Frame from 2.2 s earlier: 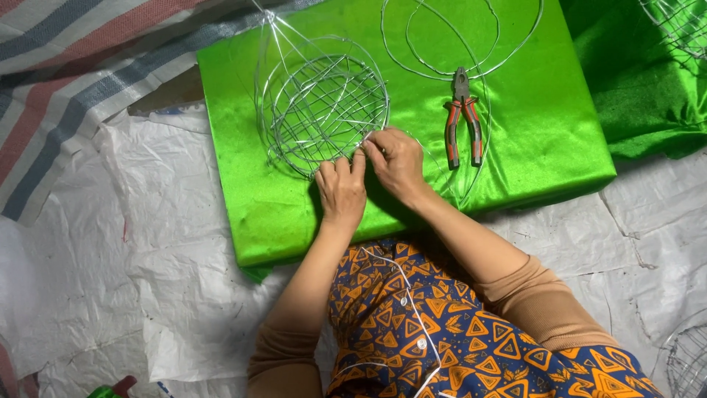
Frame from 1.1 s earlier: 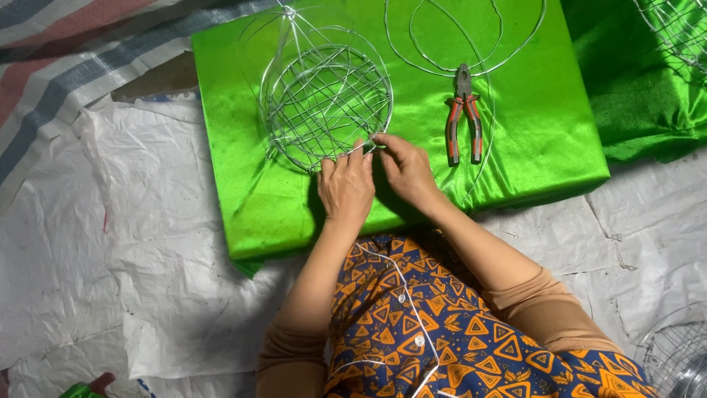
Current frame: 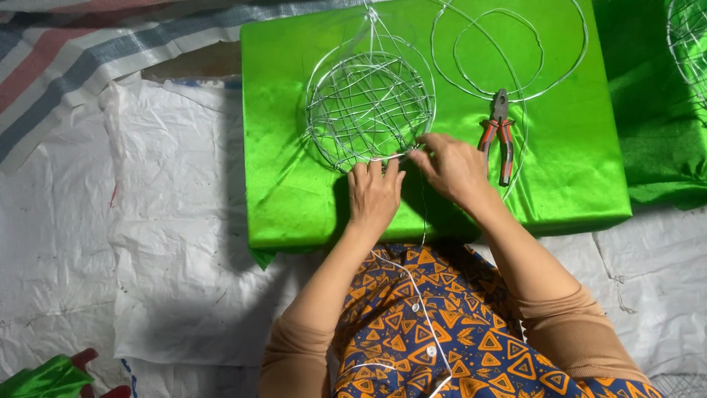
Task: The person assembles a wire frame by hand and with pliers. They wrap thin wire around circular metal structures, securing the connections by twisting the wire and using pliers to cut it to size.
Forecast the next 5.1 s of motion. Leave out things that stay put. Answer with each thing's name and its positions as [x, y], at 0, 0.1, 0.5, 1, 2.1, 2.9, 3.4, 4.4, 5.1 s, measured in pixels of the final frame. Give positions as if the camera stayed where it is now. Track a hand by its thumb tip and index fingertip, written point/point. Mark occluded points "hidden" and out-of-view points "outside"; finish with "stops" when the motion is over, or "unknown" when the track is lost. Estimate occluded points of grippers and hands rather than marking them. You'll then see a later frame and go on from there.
round wire basket frame: [370, 108] [367, 110] [378, 121] [392, 126] [398, 137] [384, 127] [386, 121] [376, 116] [374, 120]
thin binding wire strand: [424, 210] [423, 212] [456, 243] [453, 230] [498, 227] [574, 286] [599, 265] [490, 197] [490, 197]
left hand: [401, 172]/[393, 166] [398, 174]/[392, 162] [323, 154]/[308, 135] [346, 149]/[347, 134] [335, 135]/[345, 131] [326, 128]/[327, 121] [326, 124]/[327, 115] [410, 177]/[407, 165] [397, 183]/[405, 168]
right hand: [414, 153]/[419, 145] [410, 161]/[410, 148] [433, 155]/[429, 137] [457, 167]/[452, 148] [539, 200]/[537, 181] [638, 237]/[635, 229] [634, 258]/[633, 256] [619, 159]/[579, 154] [427, 119]/[433, 124]

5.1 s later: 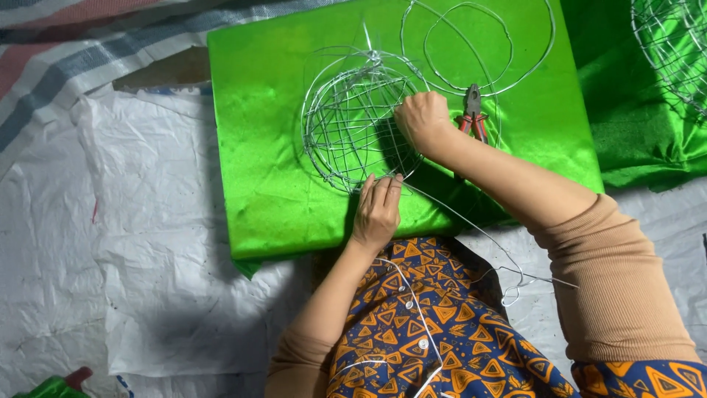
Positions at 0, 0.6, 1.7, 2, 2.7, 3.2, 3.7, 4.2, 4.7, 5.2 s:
round wire basket frame: [363, 125] [365, 121] [370, 126] [372, 126] [370, 126] [376, 135] [386, 136] [392, 117] [392, 114] [385, 125]
thin binding wire strand: [492, 240] [492, 240] [492, 240] [492, 240] [457, 261] [512, 296] [544, 316] [443, 199] [414, 213] [433, 227]
left hand: [391, 192]/[399, 175] [394, 188]/[401, 177] [381, 168]/[380, 171] [373, 162]/[378, 155] [372, 160]/[376, 144] [371, 162]/[369, 150] [369, 160]/[368, 148] [376, 155]/[379, 150] [378, 156]/[385, 152] [372, 153]/[377, 147]
right hand: [418, 119]/[424, 124] [410, 104]/[408, 85] [429, 81]/[417, 75] [464, 176]/[450, 155] [386, 176]/[383, 172] [520, 346]/[444, 231] [556, 317]/[524, 280] [450, 222]/[425, 205] [412, 172]/[384, 165] [425, 251]/[426, 207]

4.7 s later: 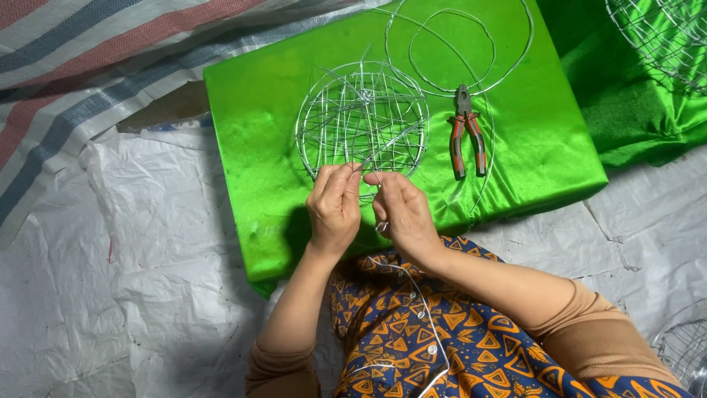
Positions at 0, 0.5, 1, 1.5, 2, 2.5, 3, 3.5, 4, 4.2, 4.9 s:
round wire basket frame: [361, 129] [356, 141] [354, 142] [350, 148] [357, 155] [368, 156] [369, 168] [364, 161] [376, 164] [382, 162] [392, 175]
thin binding wire strand: [382, 224] [408, 235] [402, 254] [454, 216] [487, 207] [508, 236] [490, 238] [537, 265] [512, 221] stops
left hand: [353, 171]/[360, 167] [347, 169]/[352, 162] [348, 169]/[354, 164] [348, 170]/[353, 161] [364, 191]/[360, 178] [392, 208]/[385, 193] [389, 211]/[391, 195] [379, 209]/[389, 193] [376, 219]/[379, 213] [370, 220]/[373, 214] [336, 186]/[334, 178]
right hand: [388, 182]/[362, 178] [410, 258]/[405, 214] [402, 242]/[385, 204] [457, 202]/[433, 200] [525, 237]/[504, 224] [539, 292]/[520, 253] [437, 220]/[438, 219] [437, 220]/[432, 220] [439, 148]/[447, 170] [426, 179]/[430, 164] [436, 158]/[422, 143]

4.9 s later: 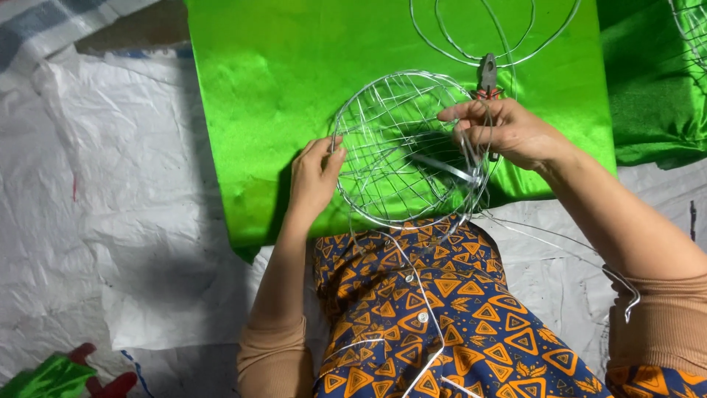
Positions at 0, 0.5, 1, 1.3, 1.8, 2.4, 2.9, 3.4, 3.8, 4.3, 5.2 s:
round wire basket frame: [407, 149] [400, 150] [405, 150] [402, 150] [399, 148] [403, 139] [396, 139] [388, 135] [388, 131] [376, 121] [363, 119]
left hand: [342, 155]/[339, 144] [338, 198]/[347, 215] [347, 197]/[352, 197] [350, 207]/[348, 192] [356, 229]/[360, 232] [335, 188]/[336, 183] [335, 181]/[345, 184] [325, 179]/[333, 181] [312, 172]/[312, 166] [318, 139]/[311, 125] [264, 102]/[296, 103]
right hand: [461, 138]/[445, 117] [452, 104]/[438, 116] [460, 119]/[451, 119] [467, 115]/[460, 135] [471, 114]/[455, 135] [466, 128]/[444, 113] [472, 113]/[470, 117] [462, 119]/[450, 101] [465, 109]/[451, 91] [447, 80]/[433, 62] [443, 81]/[427, 64]

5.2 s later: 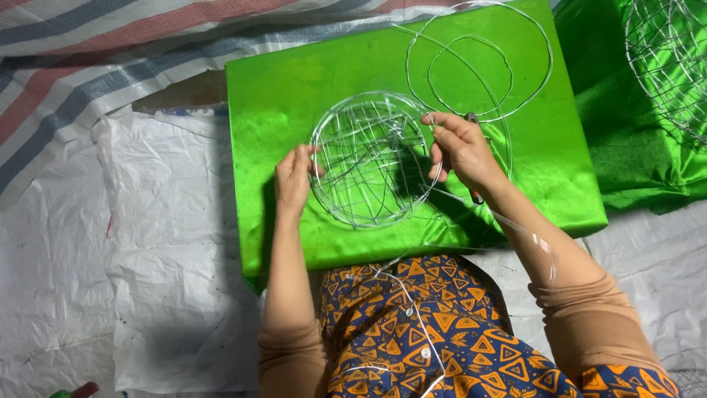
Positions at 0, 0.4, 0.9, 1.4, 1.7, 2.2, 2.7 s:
left hand: [293, 144]/[318, 147] [294, 157]/[321, 149] [408, 112]/[369, 58] [361, 98]/[367, 111] [350, 101]/[358, 105] [289, 170]/[291, 162] [315, 191]/[302, 186]
right hand: [439, 129]/[426, 116] [436, 123]/[422, 113] [427, 120]/[413, 118] [419, 127]/[407, 124] [415, 125]/[402, 123] [424, 121]/[411, 117] [426, 116]/[414, 113]

